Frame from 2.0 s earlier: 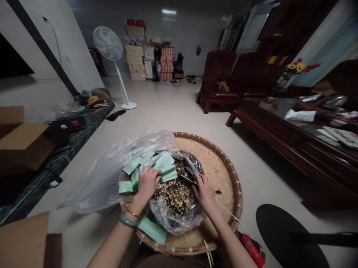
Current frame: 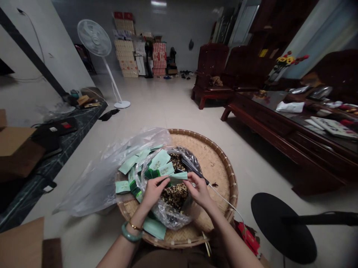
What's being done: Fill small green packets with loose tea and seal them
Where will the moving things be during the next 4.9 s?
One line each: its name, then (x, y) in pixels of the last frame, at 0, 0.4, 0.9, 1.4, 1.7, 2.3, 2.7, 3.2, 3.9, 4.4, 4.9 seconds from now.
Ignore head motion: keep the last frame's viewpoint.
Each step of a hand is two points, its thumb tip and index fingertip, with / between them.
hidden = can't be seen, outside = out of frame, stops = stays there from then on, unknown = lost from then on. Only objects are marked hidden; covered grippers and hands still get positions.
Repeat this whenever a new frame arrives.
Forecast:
small green tea packet: (176, 178) (175, 184) (170, 179) (161, 177) (160, 177) (159, 179) (159, 180) (162, 181) (170, 183) stops
left hand: (170, 179)/(171, 177) (169, 176)/(171, 172) (170, 184)/(173, 174) (164, 179)/(159, 170) (162, 179)/(158, 170) (162, 181)/(160, 170) (161, 181)/(160, 170) (164, 183)/(163, 171) (171, 185)/(171, 172) (171, 186)/(169, 172) (174, 189)/(169, 171)
right hand: (183, 180)/(180, 180) (182, 180)/(176, 188) (178, 171)/(170, 181) (173, 197)/(170, 177) (174, 201)/(170, 184) (177, 198)/(172, 177) (175, 189)/(172, 180) (184, 175)/(180, 175) (190, 160)/(179, 161) (185, 163)/(170, 167) (183, 164)/(169, 165)

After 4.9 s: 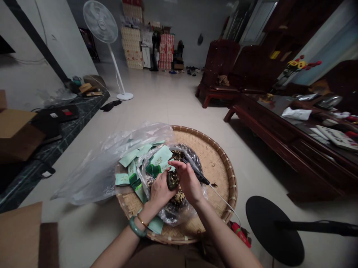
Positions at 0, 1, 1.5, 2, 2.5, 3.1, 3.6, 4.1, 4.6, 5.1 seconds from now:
small green tea packet: (172, 181) (172, 180) (171, 177) (171, 178) (168, 179) (168, 178) (172, 179) (171, 180) (171, 180) (177, 176)
left hand: (175, 186)/(170, 168) (170, 186)/(175, 173) (171, 180)/(171, 170) (170, 184)/(173, 171) (171, 183)/(167, 170) (170, 183)/(167, 169) (172, 184)/(173, 171) (172, 183)/(173, 171) (175, 182)/(174, 171) (174, 188)/(174, 183)
right hand: (188, 163)/(173, 162) (175, 177)/(174, 183) (181, 173)/(177, 175) (180, 173)/(177, 177) (180, 200)/(176, 187) (179, 196)/(175, 188) (189, 179)/(184, 173) (182, 176)/(176, 172) (176, 180)/(176, 176) (188, 173)/(189, 177)

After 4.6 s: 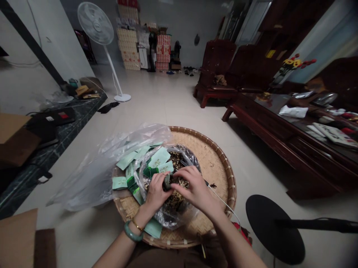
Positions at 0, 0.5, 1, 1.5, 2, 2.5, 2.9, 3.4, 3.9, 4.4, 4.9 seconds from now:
small green tea packet: (168, 182) (174, 178) (177, 176) (175, 187) (174, 182) (175, 178) (179, 182) (176, 178) (180, 175) (179, 174) (179, 183)
left hand: (172, 184)/(172, 173) (172, 191)/(172, 185) (174, 186)/(173, 175) (172, 188)/(174, 183) (172, 183)/(172, 175) (170, 186)/(168, 178) (173, 188)/(172, 184) (175, 193)/(174, 177) (177, 193)/(176, 192) (178, 189)/(175, 191) (173, 184)/(177, 182)
right hand: (173, 183)/(172, 178) (185, 175)/(187, 179) (174, 183)/(175, 178) (182, 189)/(174, 183) (177, 184)/(179, 170) (183, 173)/(183, 176) (181, 170)/(182, 175) (185, 178)/(188, 182) (189, 174)/(191, 178) (182, 176)/(184, 165) (184, 184)/(179, 184)

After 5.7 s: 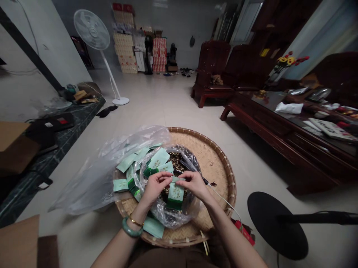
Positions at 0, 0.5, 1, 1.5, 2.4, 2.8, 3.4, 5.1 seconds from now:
small green tea packet: (176, 194) (174, 194) (175, 193) (172, 191) (171, 185) (173, 190) (173, 189) (173, 185)
black handheld heat sealer: (190, 168) (190, 168) (190, 168) (190, 168) (190, 169) (183, 175) (183, 175) (185, 172)
left hand: (174, 179)/(172, 175) (178, 185)/(177, 182) (182, 197)/(179, 194) (176, 175)/(181, 178) (176, 180)/(176, 179) (180, 185)/(179, 185) (182, 191)/(179, 186) (175, 174)/(179, 180)
right hand: (175, 183)/(176, 181) (175, 180)/(177, 182) (174, 178)/(175, 179) (173, 173)/(173, 176) (190, 175)/(188, 167) (184, 181)/(181, 174) (184, 181)/(182, 175) (187, 177)/(185, 172)

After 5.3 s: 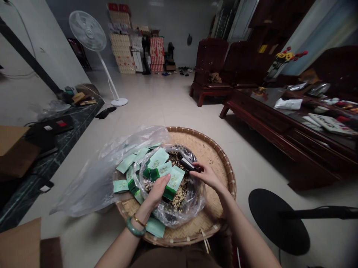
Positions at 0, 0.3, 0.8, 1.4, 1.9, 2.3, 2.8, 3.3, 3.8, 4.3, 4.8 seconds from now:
small green tea packet: (173, 184) (174, 183) (176, 186) (158, 148) (130, 144) hidden hidden hidden hidden hidden hidden
black handheld heat sealer: (190, 166) (191, 169) (193, 171) (193, 171) (190, 171) (189, 171) (191, 168) (190, 170) (197, 172) stops
small green tea packet: (162, 170) (162, 170) (162, 170) (163, 172) (164, 172) (164, 173) (163, 173) (165, 173) (164, 172) (170, 179) (169, 180)
right hand: (190, 173)/(190, 166) (189, 171)/(188, 167) (178, 182)/(179, 180) (171, 158)/(171, 151) (190, 178)/(189, 166) (192, 176)/(191, 165) (194, 173)/(193, 164) (188, 173)/(186, 165) (176, 175)/(174, 167) (180, 172)/(180, 166) (182, 173)/(181, 168)

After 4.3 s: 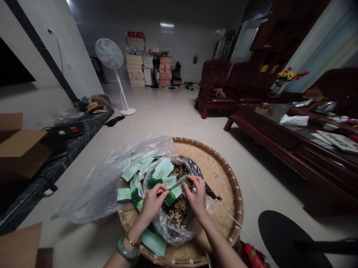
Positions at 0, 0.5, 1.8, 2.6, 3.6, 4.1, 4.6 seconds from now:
small green tea packet: (176, 190) (174, 191) (174, 185) (179, 205) (182, 211) stops
large clear plastic bag: (109, 180) (109, 180) (112, 177) (98, 186) (97, 180) (99, 177) (101, 173)
pile of green tea packets: (135, 170) (135, 170) (135, 170) (134, 183) (130, 167) (138, 165) (138, 165)
left hand: (168, 191)/(167, 193) (168, 191)/(166, 193) (115, 147)/(115, 148) (132, 182)/(134, 174) (132, 149)/(131, 147) unknown
right hand: (186, 183)/(185, 177) (187, 184)/(186, 179) (185, 183)/(188, 184) (194, 201)/(195, 199) (196, 206)/(197, 205) stops

